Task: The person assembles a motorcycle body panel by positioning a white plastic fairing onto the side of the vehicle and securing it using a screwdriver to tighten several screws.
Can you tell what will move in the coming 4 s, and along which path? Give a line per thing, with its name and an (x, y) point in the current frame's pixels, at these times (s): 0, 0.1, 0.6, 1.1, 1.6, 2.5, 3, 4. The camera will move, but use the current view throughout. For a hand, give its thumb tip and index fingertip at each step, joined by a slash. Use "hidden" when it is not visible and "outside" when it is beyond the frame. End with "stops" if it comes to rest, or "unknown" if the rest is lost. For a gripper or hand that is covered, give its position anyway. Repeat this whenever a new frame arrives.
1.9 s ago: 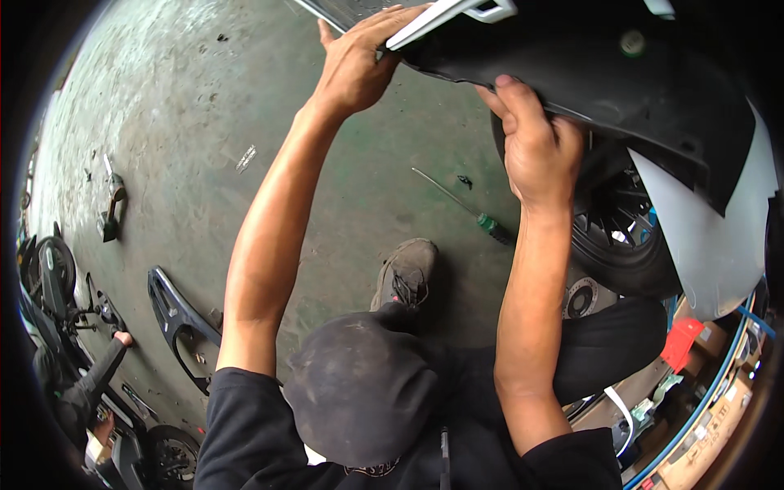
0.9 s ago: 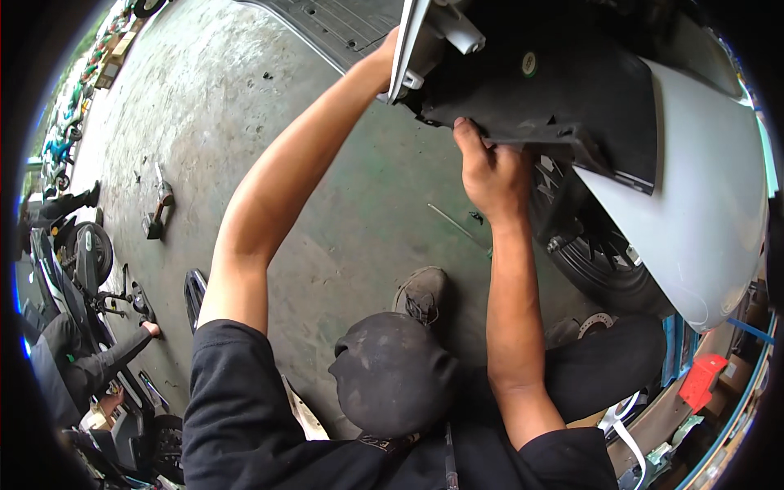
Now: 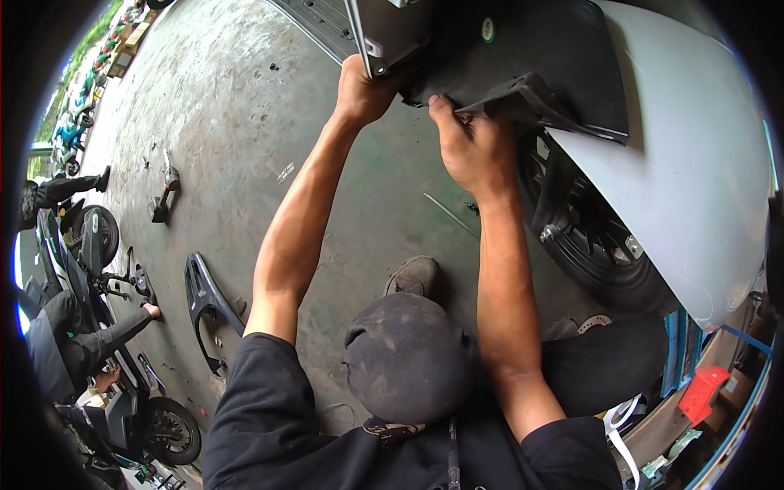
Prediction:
black plastic inner fairing panel: (521, 71) (527, 70) (539, 87) (494, 98) (485, 98) (388, 79) stops
left hand: (409, 71)/(409, 69) (412, 70)/(411, 68) (426, 92)/(430, 55) (269, 222)/(264, 209) (270, 233)/(262, 222) (279, 228)/(269, 217) stops
right hand: (431, 97)/(451, 135) (441, 100)/(458, 135) (477, 105)/(483, 84) (523, 123)/(525, 84) (521, 116)/(550, 84) (410, 6)/(441, 1) (291, 1)/outside (300, 28)/(293, 14)

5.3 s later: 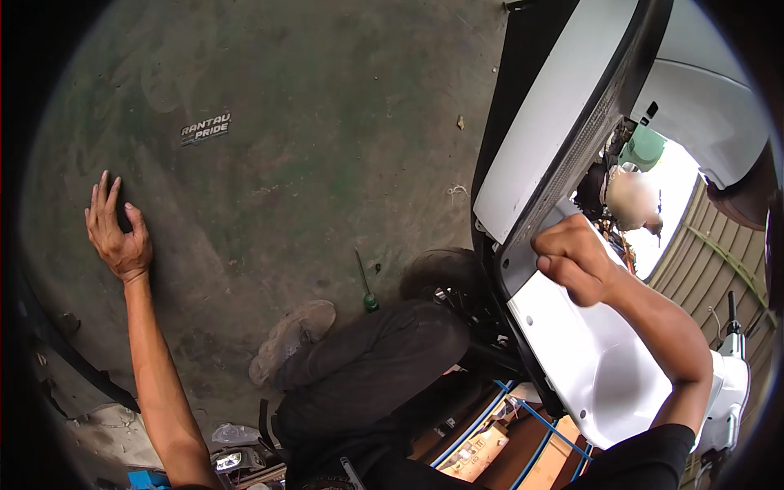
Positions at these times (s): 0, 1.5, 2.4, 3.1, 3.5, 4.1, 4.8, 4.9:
left hand: (122, 202)/(115, 174) (117, 191)/(113, 168) (119, 198)/(113, 175) (100, 216)/(94, 196) (94, 218)/(87, 197) (106, 193)/(97, 168) (487, 271)/(522, 262) (486, 270)/(520, 261)
right hand: (545, 267)/(565, 264) (550, 263)/(577, 194) (619, 265)/(631, 241) (652, 457)/(668, 464) (658, 457)/(671, 463) (618, 452)/(626, 457) (426, 387)/(431, 371) (419, 380)/(420, 363)

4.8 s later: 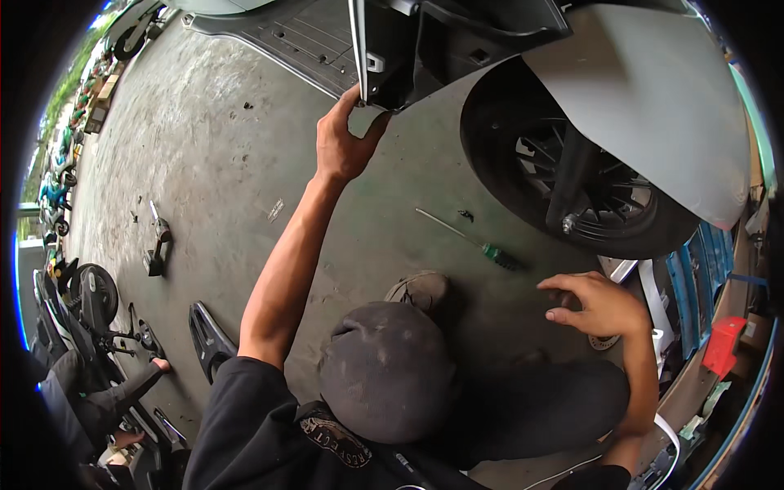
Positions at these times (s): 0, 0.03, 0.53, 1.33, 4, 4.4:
green-handled screwdriver: (468, 239) (468, 239) (464, 236) (489, 260) (508, 269) (508, 269)
left hand: (383, 116)/(368, 84) (381, 117)/(368, 85) (374, 103)/(367, 91) (443, 73)/(336, 5) unknown
right hand: (547, 303)/(543, 275) (544, 301)/(541, 277) (489, 280)/(498, 255) (501, 305)/(512, 288) (712, 73)/(700, 82) unknown

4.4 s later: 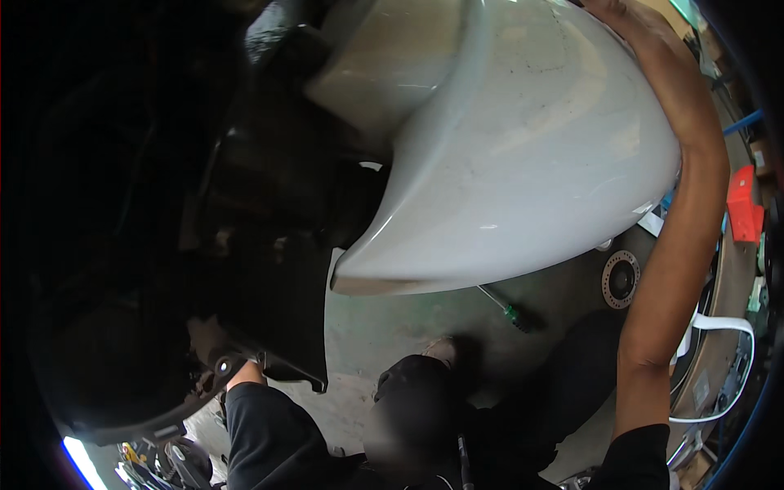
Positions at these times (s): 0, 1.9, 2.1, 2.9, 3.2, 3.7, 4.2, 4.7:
green-handled screwdriver: (500, 304) (500, 304) (500, 304) (500, 304) (482, 296) (583, 331) (565, 355) (594, 313)
right hand: outside outside/(565, 28) outside/(557, 30) (609, 243)/(604, 240) (495, 328)/(502, 309) (583, 367)/(591, 353) (563, 391)/(573, 380) (589, 372)/(597, 358)

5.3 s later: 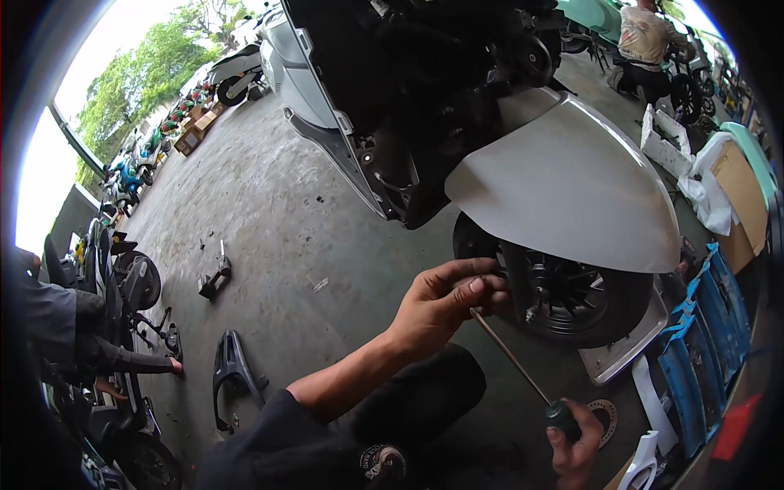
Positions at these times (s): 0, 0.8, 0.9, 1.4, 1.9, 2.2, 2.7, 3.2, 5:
green-handled screwdriver: (527, 374) (508, 322) (504, 316) (521, 300) (529, 295) (526, 293) (477, 278) (486, 283) (523, 450)
small metal screw: (473, 309) (430, 246) (425, 238) (487, 226) (497, 223) (494, 220) (384, 179) (396, 181) hidden
left hand: (473, 283)/(490, 277) (418, 239)/(434, 238) (412, 228)/(434, 228) (403, 212)/(366, 166) (416, 208)/(389, 159) (413, 204)/(379, 160) (374, 171)/(360, 145) (370, 161)/(359, 135) (474, 391)/(485, 390)
right hand: (549, 428)/(564, 401) (537, 390)/(562, 366) (529, 386)/(557, 361) (532, 372)/(566, 346) (538, 371)/(570, 346) (534, 372)/(569, 346) (515, 362)/(550, 326) (513, 361)/(550, 324) (487, 462)/(500, 464)

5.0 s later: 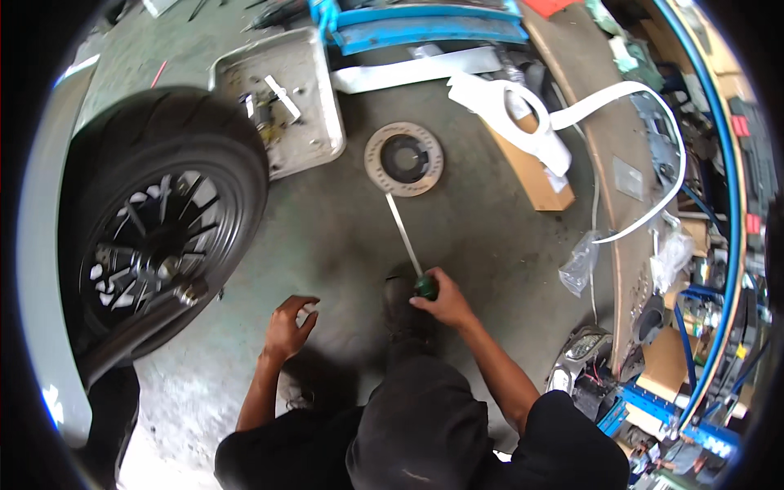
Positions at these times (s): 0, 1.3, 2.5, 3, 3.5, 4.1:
green-handled screwdriver: (409, 250) (309, 312) (177, 431) (178, 440) (169, 441) (153, 432)
small metal screw: hidden (245, 304) (125, 473) (119, 484) hidden hidden
left hand: (314, 316)/(314, 300) (234, 305)/(244, 300) (135, 489)/(117, 464) unknown
right hand: (414, 297)/(423, 277) (357, 326)/(338, 306) (241, 437)/(192, 402) (245, 454)/(190, 409) (235, 443)/(184, 412) (207, 427)/(163, 412)

